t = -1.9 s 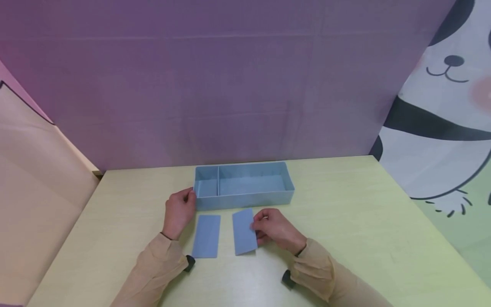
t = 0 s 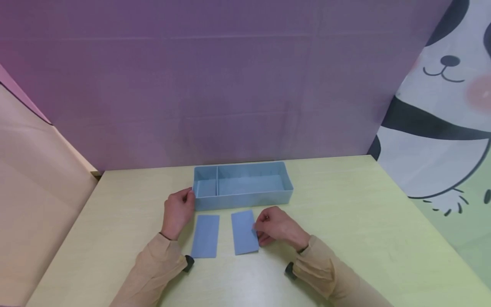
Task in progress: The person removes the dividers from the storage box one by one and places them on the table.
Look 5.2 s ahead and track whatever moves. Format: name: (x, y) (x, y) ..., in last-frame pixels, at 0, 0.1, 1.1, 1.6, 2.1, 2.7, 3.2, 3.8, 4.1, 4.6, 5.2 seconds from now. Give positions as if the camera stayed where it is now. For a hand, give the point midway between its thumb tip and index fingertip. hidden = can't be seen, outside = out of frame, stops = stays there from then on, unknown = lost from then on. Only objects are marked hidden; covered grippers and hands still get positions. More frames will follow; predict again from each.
right hand: (257, 228) (257, 228) (256, 226) (255, 219) (255, 215) (255, 211) (253, 206) (248, 200) (244, 200) (239, 197) (233, 197)

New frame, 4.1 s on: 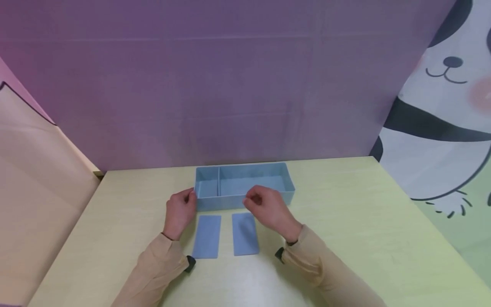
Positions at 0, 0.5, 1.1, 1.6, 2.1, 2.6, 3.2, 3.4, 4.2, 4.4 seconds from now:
right hand: (246, 200) (241, 198) (234, 197) (231, 194) (228, 189) (225, 186) (223, 183) stops

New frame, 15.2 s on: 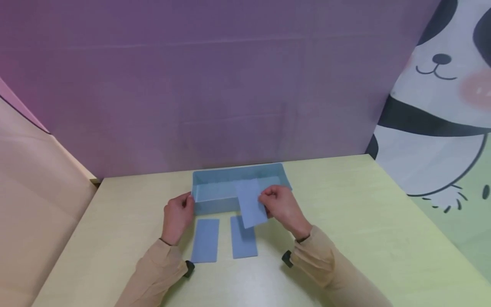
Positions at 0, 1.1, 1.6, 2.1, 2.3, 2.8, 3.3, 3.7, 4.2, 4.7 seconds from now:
blue plastic divider: (252, 204) (264, 218) (270, 223) (274, 227) (274, 227) (275, 229) (275, 231) stops
right hand: (261, 199) (273, 212) (278, 218) (282, 220) (283, 221) (285, 224) stops

